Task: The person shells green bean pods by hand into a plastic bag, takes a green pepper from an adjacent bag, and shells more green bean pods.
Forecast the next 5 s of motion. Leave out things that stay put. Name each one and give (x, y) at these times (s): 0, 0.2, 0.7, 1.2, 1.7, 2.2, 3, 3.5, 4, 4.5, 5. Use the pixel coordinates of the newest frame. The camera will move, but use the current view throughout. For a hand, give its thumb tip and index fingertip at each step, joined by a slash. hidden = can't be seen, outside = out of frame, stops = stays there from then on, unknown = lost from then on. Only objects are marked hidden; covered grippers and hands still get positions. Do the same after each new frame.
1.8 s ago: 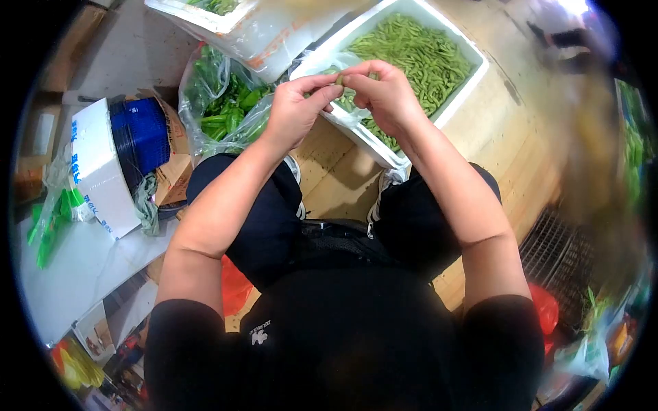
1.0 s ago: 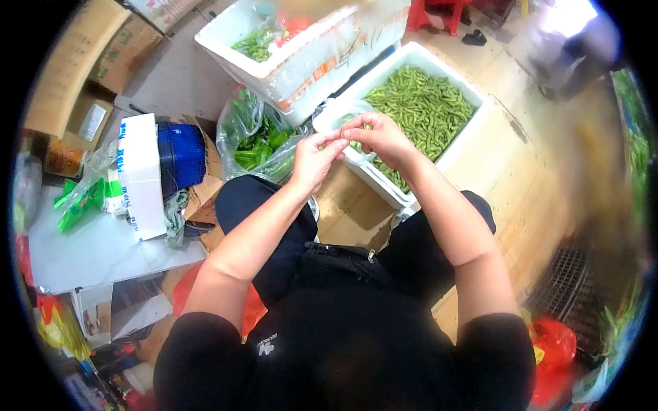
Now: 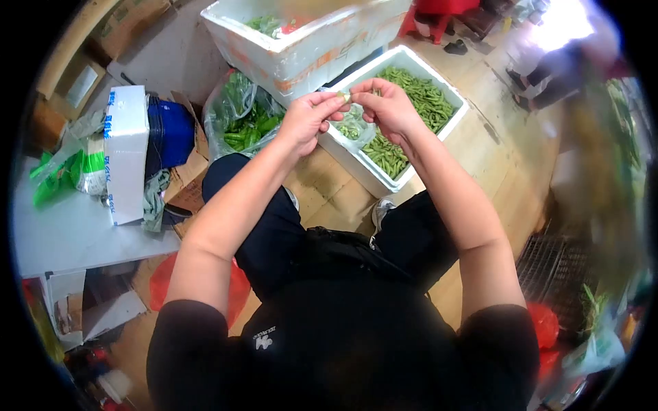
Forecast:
green bean pod: (343, 97) (334, 84) (353, 84) (354, 103) (348, 114) (363, 90) (358, 76) (356, 80) (342, 81) (343, 86) hidden
left hand: (342, 100)/(345, 99) (332, 87)/(333, 88) (348, 86)/(350, 87) (352, 104)/(354, 104) (347, 119)/(347, 122) (361, 91)/(363, 95) (355, 77)/(359, 80) (353, 82)/(357, 85) (345, 83)/(345, 85) (345, 89)/(344, 90) (352, 95)/(356, 95)
right hand: (356, 95)/(356, 93) (346, 86)/(342, 80) (359, 84)/(356, 82) (362, 105)/(360, 99) (358, 119)/(355, 111) (370, 93)/(367, 91) (367, 76)/(361, 74) (359, 83)/(359, 80) (366, 83)/(364, 78) (357, 89)/(354, 90) (368, 75)/(362, 78)

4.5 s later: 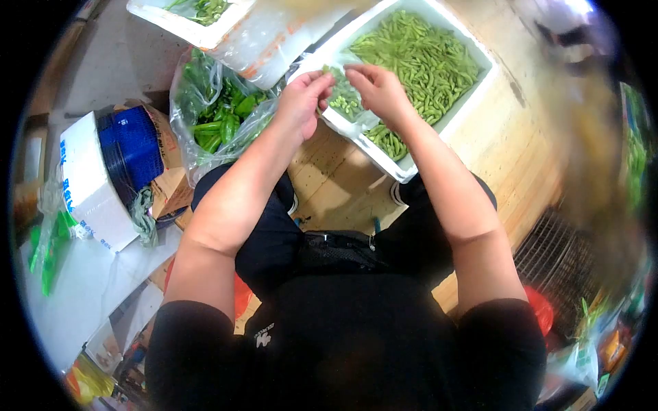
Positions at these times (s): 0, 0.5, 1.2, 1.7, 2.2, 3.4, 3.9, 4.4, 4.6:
long green pepper with orange patch: hidden hidden hidden hidden hidden (209, 97) (203, 95) (127, 155) (105, 166)
left hand: (332, 76)/(331, 75) (343, 93)/(349, 86) (206, 108)/(222, 108) (203, 87)/(203, 82) (195, 103)/(198, 98) (204, 112)/(201, 109) (203, 108)/(198, 108) (125, 188)/(128, 184) (114, 220)/(116, 198)
right hand: (350, 77)/(347, 73) (367, 56)/(357, 59) outside outside (195, 1)/(209, 2) outside/(206, 3) outside (232, 28)/(234, 20) (215, 116)/(211, 104)

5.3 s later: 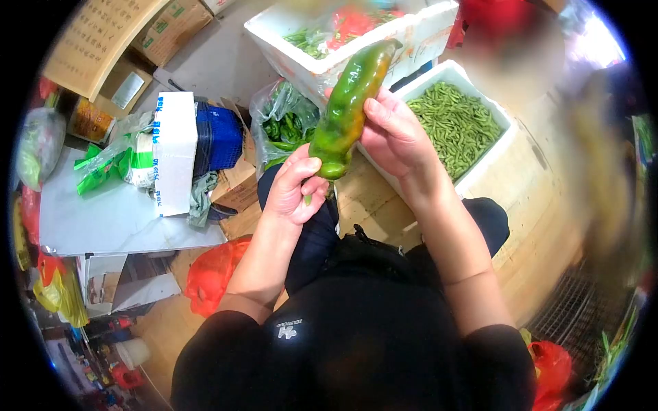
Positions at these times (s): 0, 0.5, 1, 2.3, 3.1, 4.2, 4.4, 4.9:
long green pepper with orange patch: (350, 106) (361, 124) (360, 130) (382, 169) hidden hidden hidden hidden
left hand: (315, 160)/(327, 144) (327, 173)/(321, 152) (328, 172)/(324, 150) (345, 194)/(343, 178) (362, 200)/(368, 195) (392, 131)/(396, 129) (390, 135)/(397, 139) (313, 130)/(314, 125)
right hand: (373, 99)/(343, 82) (386, 110)/(363, 93) (357, 143)/(361, 105) (390, 156)/(380, 158) (383, 177)/(378, 169) (392, 139)/(385, 129) (402, 130)/(398, 121) (402, 130)/(396, 120)

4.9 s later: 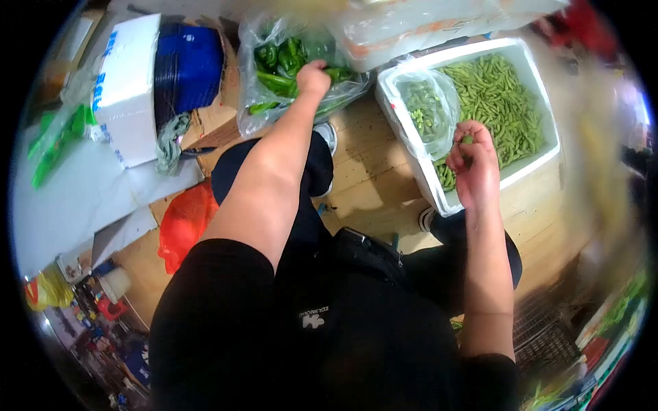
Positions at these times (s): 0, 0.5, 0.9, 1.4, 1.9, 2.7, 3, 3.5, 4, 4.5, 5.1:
long green pepper: (337, 74) (336, 72) (292, 55) (294, 55) (284, 57) stops
short green bean pod: (468, 140) (458, 136) (447, 131) (448, 132) (439, 137) (431, 132) (434, 134) (438, 142) (438, 148) (430, 149) (425, 149)
left hand: (322, 72)/(325, 63) (331, 85)/(327, 64) (289, 50)/(276, 55) (282, 42)/(278, 45) (289, 59)/(284, 62) (331, 40)/(325, 46) (321, 39)/(319, 41) (274, 6)/(277, 8) (316, 85)/(312, 63) (358, 104)/(357, 81) (336, 101)/(357, 87)
right hand: (463, 149)/(461, 130) (454, 145)/(447, 127) (444, 141)/(436, 123) (445, 142)/(436, 124) (436, 147)/(426, 131) (430, 143)/(419, 127) (433, 145)/(421, 129) (435, 151)/(422, 137) (436, 158)/(425, 144) (429, 157)/(418, 142) (424, 157)/(413, 144)

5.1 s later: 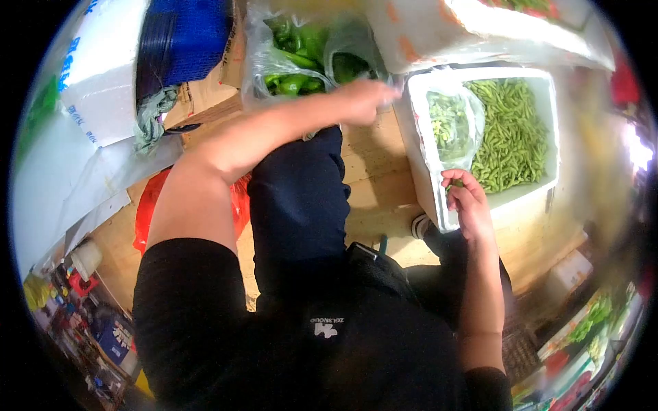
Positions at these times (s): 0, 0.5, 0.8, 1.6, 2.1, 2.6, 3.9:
large clear plastic bag of green peppers: (314, 62) (322, 70) (328, 72) (330, 59) stops
green bean pod: hidden hidden hidden hidden (478, 214) (492, 210) (499, 135)
short green bean pod: (456, 183) (466, 190) (476, 196) (524, 226) hidden hidden hidden
left hand: (367, 104)/(393, 92) (298, 31)/(303, 20) (302, 17)/(303, 5) (487, 193)/(478, 181) (495, 189)/(501, 199) (518, 184)/(513, 192) (503, 128)/(503, 131)
right hand: (454, 191)/(445, 174) (462, 199)/(453, 184) (471, 205)/(463, 188) (519, 232)/(525, 202) (516, 245)/(515, 229) (495, 224)/(501, 210) (517, 195)/(519, 192)

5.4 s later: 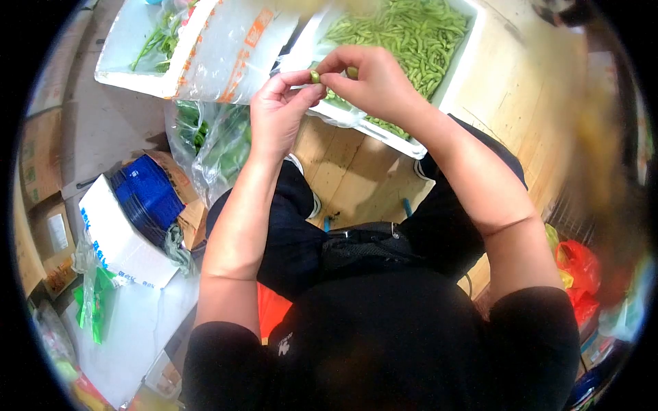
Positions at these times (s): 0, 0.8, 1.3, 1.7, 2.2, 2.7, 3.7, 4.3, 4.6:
short green bean pod: (352, 73) (347, 80) (345, 81) (342, 84) (349, 78) (353, 73) (351, 73) hidden hidden
left hand: (315, 88)/(313, 73) (316, 92)/(314, 82) (316, 92)/(314, 80) (317, 93)/(314, 83) (319, 93)/(318, 85) (322, 96)/(321, 88) (309, 82)/(313, 69) (309, 82)/(309, 71) (317, 86)/(318, 76)
right hand: (327, 78)/(325, 71) (327, 89)/(326, 81) (327, 89)/(329, 82) (326, 92)/(329, 84) (327, 89)/(330, 83) (326, 87)/(328, 88) (326, 85)/(329, 78) (329, 74)/(333, 78) (328, 81)/(331, 79)

